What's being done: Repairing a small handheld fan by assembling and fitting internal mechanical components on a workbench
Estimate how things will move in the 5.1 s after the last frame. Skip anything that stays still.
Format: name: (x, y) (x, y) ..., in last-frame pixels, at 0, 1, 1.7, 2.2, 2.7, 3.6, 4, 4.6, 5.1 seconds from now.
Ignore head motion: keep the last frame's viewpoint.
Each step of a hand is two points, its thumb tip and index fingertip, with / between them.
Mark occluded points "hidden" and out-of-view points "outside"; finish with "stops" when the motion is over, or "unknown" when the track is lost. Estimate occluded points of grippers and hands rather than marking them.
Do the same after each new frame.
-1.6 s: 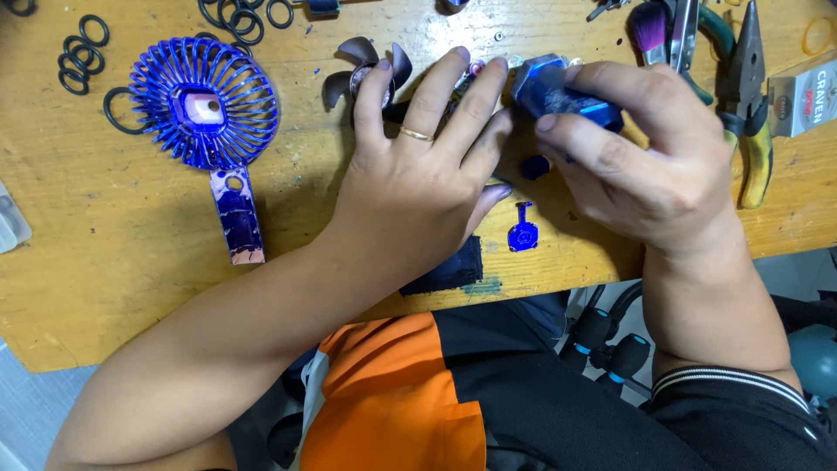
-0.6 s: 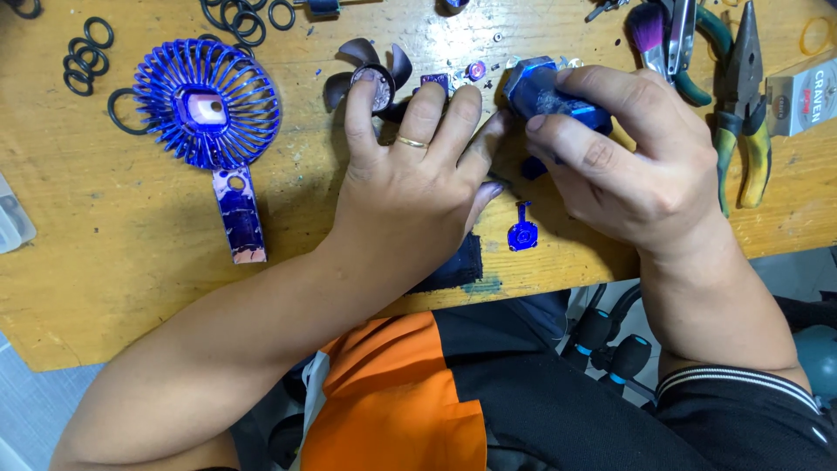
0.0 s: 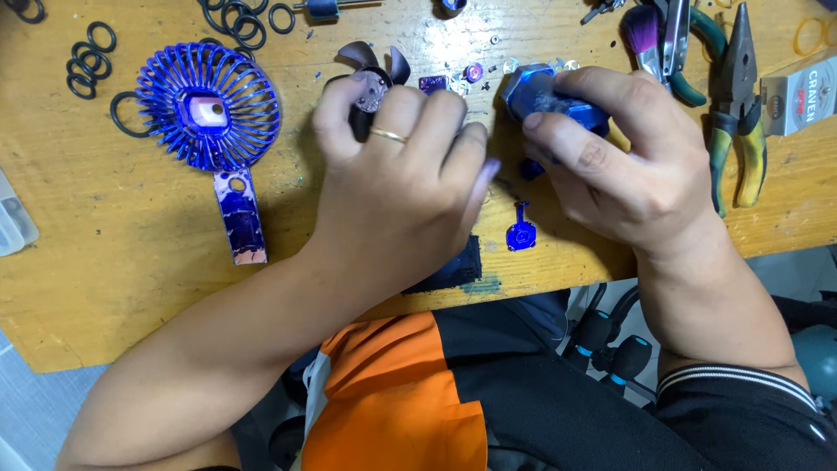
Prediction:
blue hexagonal metal block tool: (552, 101) (567, 101) (559, 103) (567, 128) (630, 75) (560, 98) (611, 76) (674, 59) (630, 77)
left hand: (488, 160)/(470, 130) (462, 135)/(461, 117) (453, 134)/(464, 97) (512, 193)/(506, 76) (512, 171)/(511, 91) (469, 128)/(473, 93) (510, 181)/(517, 128) (437, 140)/(458, 94) (451, 109)/(450, 104)
right hand: (544, 133)/(536, 120) (535, 125)/(534, 84) (528, 130)/(537, 80) (541, 172)/(686, 48) (710, 49)/outside (530, 110)/(565, 45) (593, 98)/(656, 10) (672, 80)/outside (628, 100)/(661, 12)

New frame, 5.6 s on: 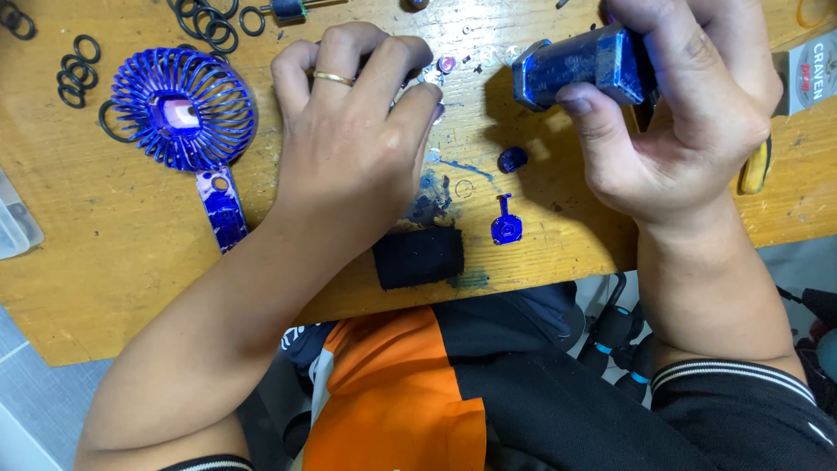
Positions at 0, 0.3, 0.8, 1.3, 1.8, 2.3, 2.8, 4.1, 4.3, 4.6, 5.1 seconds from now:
blue hexagonal metal block tool: (582, 71) (589, 69) (580, 72) (576, 76) (516, 119) (528, 127) (529, 122) (526, 126) (517, 128) stops
left hand: (419, 101)/(413, 106) (424, 95)/(413, 93) (427, 104)/(414, 105) (468, 136)/(453, 143) (421, 86)/(438, 73) (389, 95)/(417, 68) (381, 101)/(415, 63) (385, 103)/(414, 78) (392, 120)/(408, 126) (425, 152)/(440, 142) (430, 157)/(435, 164)
right hand: (573, 94)/(615, 7) (582, 95)/(617, 1) (572, 90)/outside (564, 95)/outside (488, 141)/(536, 65) (491, 131)/(550, 83) (492, 121)/(551, 75) (485, 116)/(542, 85) (480, 117)/(533, 87) (480, 110)/(536, 79) (481, 109)/(533, 78)

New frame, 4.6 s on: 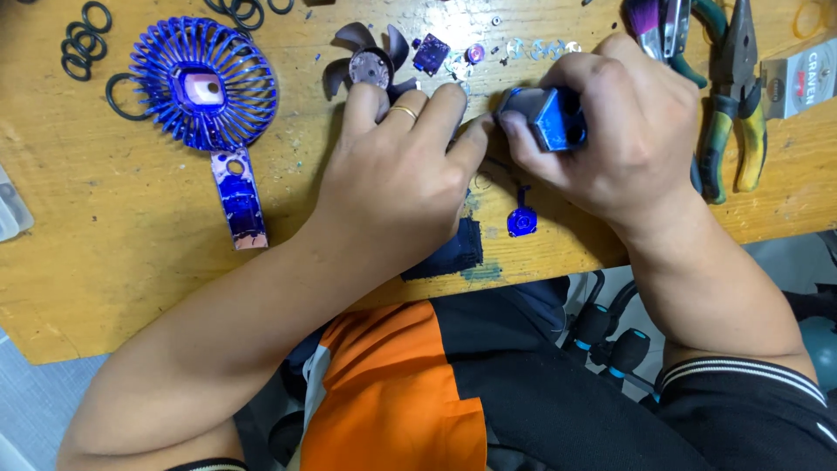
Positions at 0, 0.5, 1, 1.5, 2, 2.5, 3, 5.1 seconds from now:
blue hexagonal metal block tool: (543, 116) (540, 118) (540, 115) (530, 120) (520, 117) (521, 119) (545, 106) hidden
left hand: (455, 141)/(468, 132) (459, 146)/(461, 153) (450, 159)/(466, 141) (417, 107)/(438, 69) (406, 99)/(440, 45) (406, 93)/(436, 31) (401, 95)/(433, 42) (434, 118)/(451, 81)
right hand: (504, 102)/(563, 73) (505, 101)/(560, 72) (502, 112)/(561, 70) (495, 121)/(547, 76) (495, 117)/(539, 73) (488, 111)/(543, 67) (521, 96)/(569, 55) unknown

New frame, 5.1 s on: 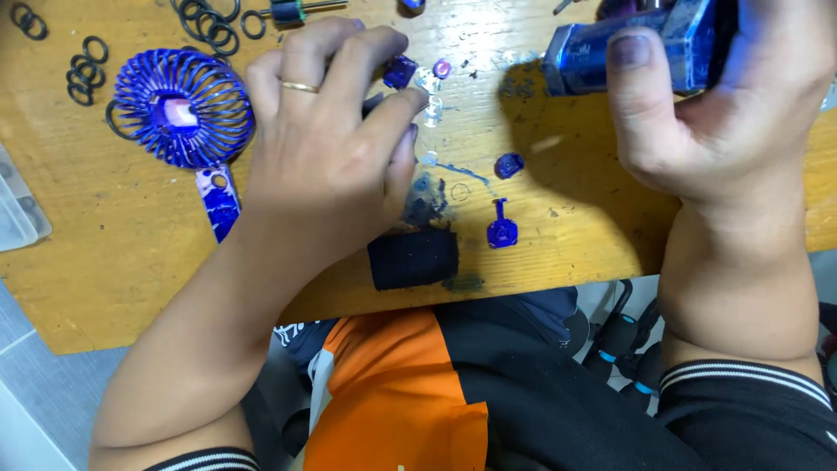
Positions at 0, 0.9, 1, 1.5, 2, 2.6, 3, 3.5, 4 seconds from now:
blue hexagonal metal block tool: hidden (606, 63) (607, 65) (604, 62) (613, 48) (526, 100) (511, 104) stops
left hand: (404, 132)/(418, 97) (424, 135)/(402, 125) (422, 143)/(398, 121) (445, 129)/(408, 121) (442, 126)/(423, 117) (416, 126)/(438, 85) (415, 133)/(424, 115) (408, 133)/(419, 113) (410, 130)/(425, 107)

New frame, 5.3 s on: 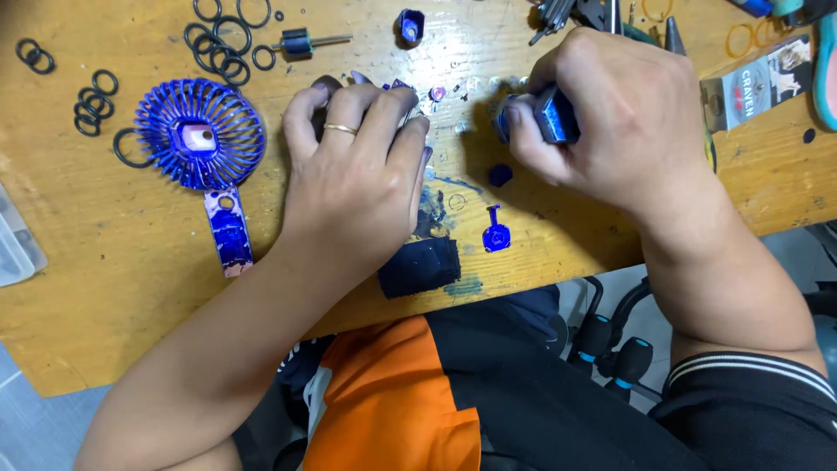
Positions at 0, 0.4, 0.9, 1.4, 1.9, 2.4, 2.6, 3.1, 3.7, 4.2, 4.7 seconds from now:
blue hexagonal metal block tool: (540, 116) (480, 137) (490, 135) (583, 70) (584, 86) (579, 90) (583, 88) (578, 91) (517, 135) (495, 136) (483, 143)
left hand: (417, 144)/(420, 124) (398, 126)/(411, 95) (405, 142)/(416, 95) (462, 184)/(453, 121) (477, 183)/(465, 124) (472, 178)/(469, 113) (472, 175)/(463, 115) (418, 135)/(410, 149) (435, 137)/(441, 124) (396, 116)/(401, 100) (402, 127)/(412, 96)
right hand: (517, 101)/(559, 83) (455, 121)/(500, 111) (464, 118)/(504, 105) (567, 48)/(610, 43) (566, 61)/(598, 53) (560, 69)/(598, 57) (564, 63)/(596, 56) (564, 69)/(591, 62) (485, 119)/(526, 104) (463, 116)/(495, 103) (471, 121)/(510, 111)

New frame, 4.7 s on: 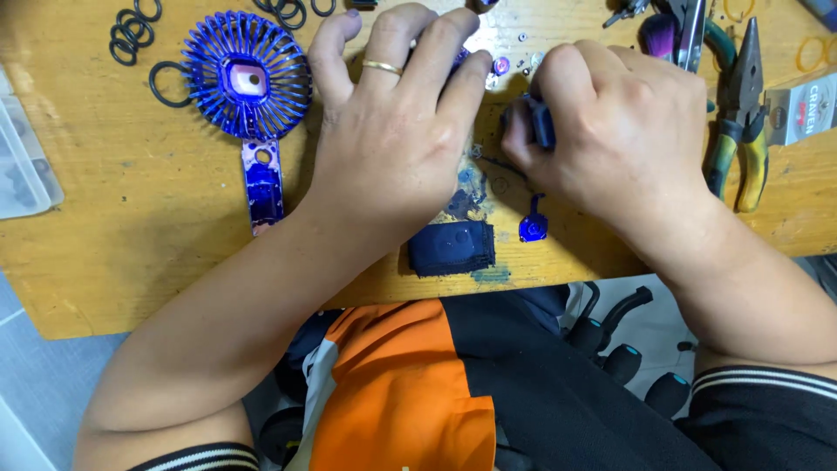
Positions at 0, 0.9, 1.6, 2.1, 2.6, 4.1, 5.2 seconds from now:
blue hexagonal metal block tool: (535, 122) (606, 113) (675, 59) hidden hidden (693, 55) (698, 48)
left hand: (465, 91)/(478, 58) (468, 114)/(478, 85) (503, 132)/(509, 105) (496, 142)/(533, 107) (495, 131)/(536, 92) (495, 171)/(525, 113) (514, 136)/(526, 59)
right hand: (525, 97)/(573, 90) (594, 79)/(633, 68) (671, 20)/(698, 31) unknown

